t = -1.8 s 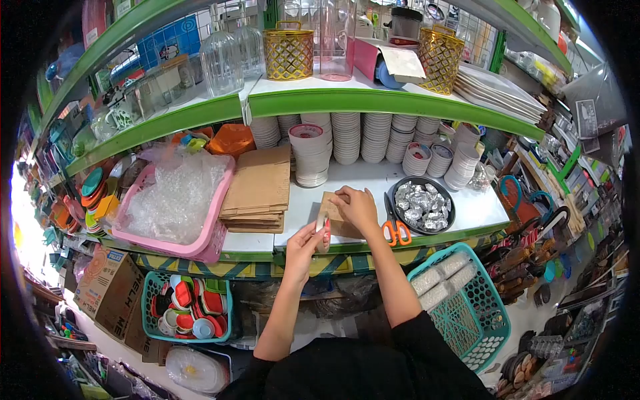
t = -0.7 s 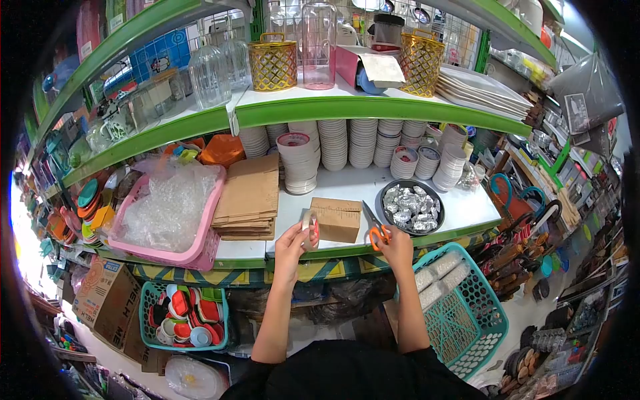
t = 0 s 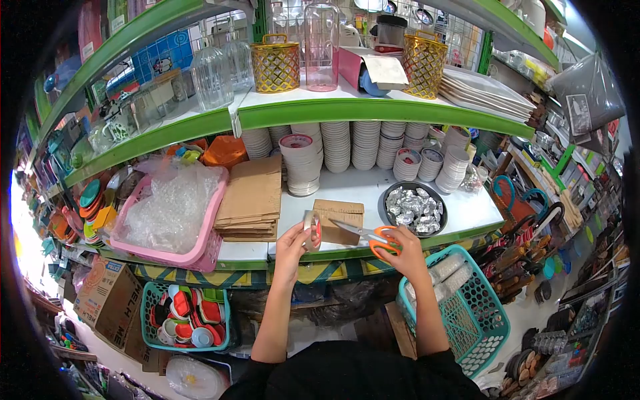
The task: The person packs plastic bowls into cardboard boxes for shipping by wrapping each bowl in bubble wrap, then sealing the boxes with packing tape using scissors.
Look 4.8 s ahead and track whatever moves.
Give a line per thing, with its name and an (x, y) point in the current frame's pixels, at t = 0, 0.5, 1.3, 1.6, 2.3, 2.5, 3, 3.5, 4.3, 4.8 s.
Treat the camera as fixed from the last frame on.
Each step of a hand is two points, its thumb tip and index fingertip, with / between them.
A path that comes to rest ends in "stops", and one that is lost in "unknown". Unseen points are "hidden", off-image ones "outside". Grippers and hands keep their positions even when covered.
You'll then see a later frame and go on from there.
roll of clear tape: (312, 230) (314, 230) (313, 231) (312, 234) (291, 239) (289, 238) (298, 243) (300, 236) (295, 235) (295, 235)
orange-handled scissors: (369, 236) (366, 237) (356, 233) (354, 233) (375, 221) (377, 225) (371, 229) (367, 225) (373, 230) (373, 230)
left hand: (307, 230)/(311, 222) (311, 228)/(313, 220) (312, 231)/(314, 221) (311, 231)/(314, 227) (270, 230)/(289, 218) (268, 231)/(289, 223) (313, 245)/(302, 239) (314, 239)/(303, 232) (306, 243)/(303, 232) (236, 246)/(231, 239)
right hand: (381, 250)/(386, 233) (379, 251)/(385, 235) (366, 243)/(371, 227) (369, 244)/(371, 230) (379, 237)/(387, 231) (380, 236)/(389, 235) (372, 237)/(382, 232) (371, 235)/(377, 229) (334, 208)/(337, 192) (229, 218)/(226, 205)

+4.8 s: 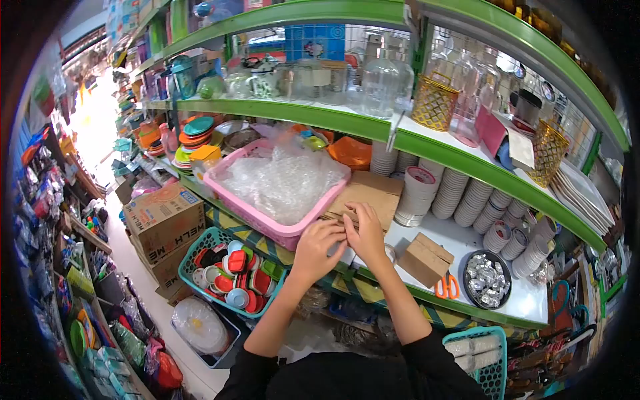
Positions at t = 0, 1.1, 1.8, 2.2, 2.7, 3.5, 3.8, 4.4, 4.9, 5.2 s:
sheet of bubble wrap: (282, 178) (286, 181) (304, 203) (302, 228) (290, 241) (273, 253) (274, 247) (266, 228) (236, 237) (266, 250)
left hand: (344, 242)/(343, 235) (307, 250)/(312, 239) (248, 216)/(226, 215) (242, 235)/(233, 225) (237, 252)/(238, 238) (218, 245)/(219, 234) (214, 235)/(213, 228) (236, 242)/(239, 225) (200, 233)/(207, 221) (201, 233)/(214, 219)
right hand: (349, 216)/(351, 204) (315, 176)/(307, 169) (367, 199)/(366, 186) (377, 219)/(397, 196) (321, 218)/(331, 190) (289, 202)/(295, 190) (314, 195)/(317, 192) (258, 248)/(254, 225) (269, 267)/(274, 245) (320, 244)/(326, 244)

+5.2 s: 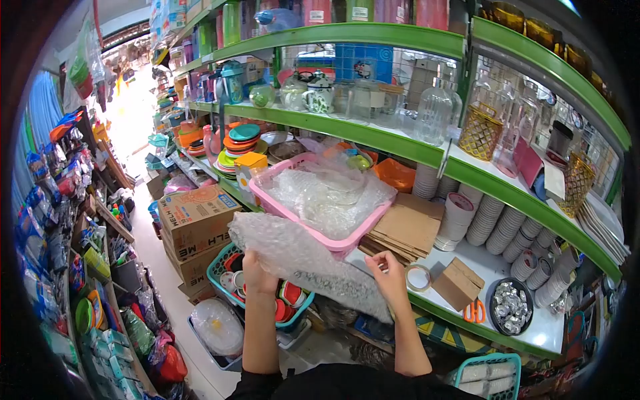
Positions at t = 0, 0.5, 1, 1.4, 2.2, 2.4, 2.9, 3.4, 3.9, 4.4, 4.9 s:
sheet of bubble wrap: (308, 262) (362, 291) (423, 277) (438, 275) (436, 265) (445, 260) (463, 263) (465, 266) (467, 272) (464, 274) (465, 290)
left hand: (251, 238)/(265, 226) (320, 233)/(339, 228) (353, 223)/(362, 215) (371, 229)/(378, 222) (386, 227)/(403, 224) (404, 222)/(422, 221) (447, 236)/(451, 232) (446, 255)/(451, 249) (447, 262)/(453, 258) (447, 261)/(453, 256) (455, 251)/(454, 235)
right hand: (366, 261)/(372, 261) (399, 286)/(387, 278) (484, 299)/(472, 281) (501, 304)/(498, 287) (481, 304)/(493, 306) (489, 287)/(507, 282) (482, 269)/(481, 264) (483, 274)/(481, 272) (497, 267)/(496, 264) (504, 268)/(503, 261) (483, 291)/(490, 278)

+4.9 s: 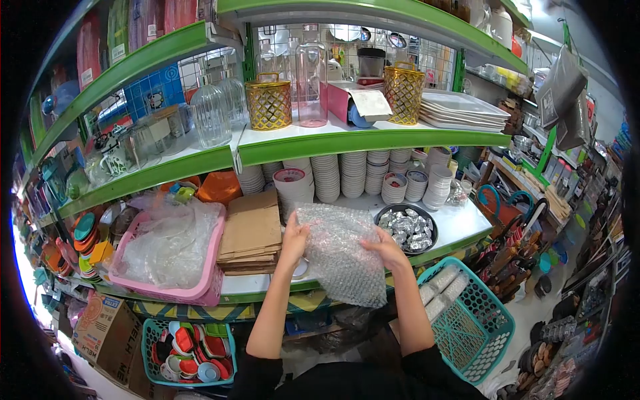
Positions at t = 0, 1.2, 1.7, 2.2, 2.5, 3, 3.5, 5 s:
small brown cardboard box: hidden hidden (344, 253) (334, 249) (334, 249) (366, 247) (389, 241) (341, 251)
sheet of bubble wrap: (342, 250) (348, 231) (338, 218) (334, 210) (334, 210) (334, 222) (338, 238) (337, 252)
left hand: (307, 225)/(298, 209) (365, 268)/(360, 230) (328, 245)/(335, 224) (317, 236)/(319, 223) (320, 230)/(321, 218) (321, 242)/(327, 221) (336, 274)/(346, 258) (342, 294)/(348, 279)
right hand: (360, 241)/(361, 225) (371, 228)/(370, 218) (351, 253)/(354, 235) (336, 264)/(341, 239) (335, 267)/(342, 242) (358, 266)/(371, 247) (380, 259)/(394, 242) (349, 266)/(352, 244)

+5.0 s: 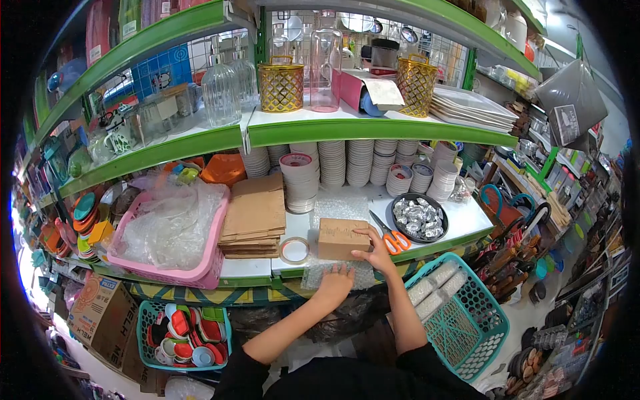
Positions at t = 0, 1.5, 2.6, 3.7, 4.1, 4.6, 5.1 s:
sheet of bubble wrap: (340, 240) (341, 227) (340, 227) (342, 232) stops
left hand: (342, 283)/(349, 268) (349, 238)/(345, 232) (344, 256)/(350, 226) (340, 257)/(356, 230) (340, 257)/(356, 227) (341, 255)/(354, 223) (340, 254)/(349, 222)
right hand: (351, 255)/(355, 232) (355, 250)/(358, 230) (367, 226)/(360, 224) (368, 228)/(360, 233) (361, 207)/(348, 212) (359, 204)/(344, 217) (366, 201)/(354, 211)

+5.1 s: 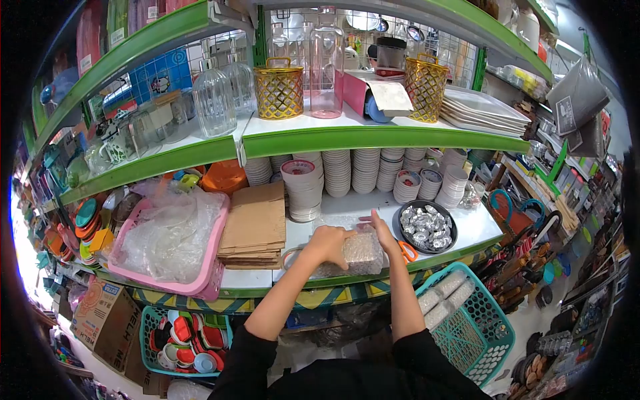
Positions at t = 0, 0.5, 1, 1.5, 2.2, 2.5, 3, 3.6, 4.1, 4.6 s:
small brown cardboard box: (355, 251) (351, 252) (348, 251) (351, 249) (347, 261) (346, 255) (345, 254) (342, 244) (345, 246) (380, 260)
sheet of bubble wrap: (349, 246) (349, 250) (347, 251) (349, 252) (346, 262) (345, 256) (344, 256) (342, 244) (345, 247) (380, 261)
left hand: (343, 268)/(353, 234) (345, 266)/(347, 233) (342, 270)/(341, 233) (347, 264)/(333, 233) (342, 248)/(323, 242) (341, 240)/(316, 249) (336, 237)/(315, 248) (354, 261)/(314, 241) (354, 256)/(339, 251) (381, 267)/(366, 248)
right hand: (372, 210)/(359, 220) (349, 246)/(356, 232) (350, 268)/(360, 235) (355, 263)/(365, 233) (359, 244)/(364, 243) (357, 235)/(368, 242) (353, 260)/(359, 236) (353, 242)/(362, 231) (363, 251)/(372, 244) (397, 273)/(401, 269)

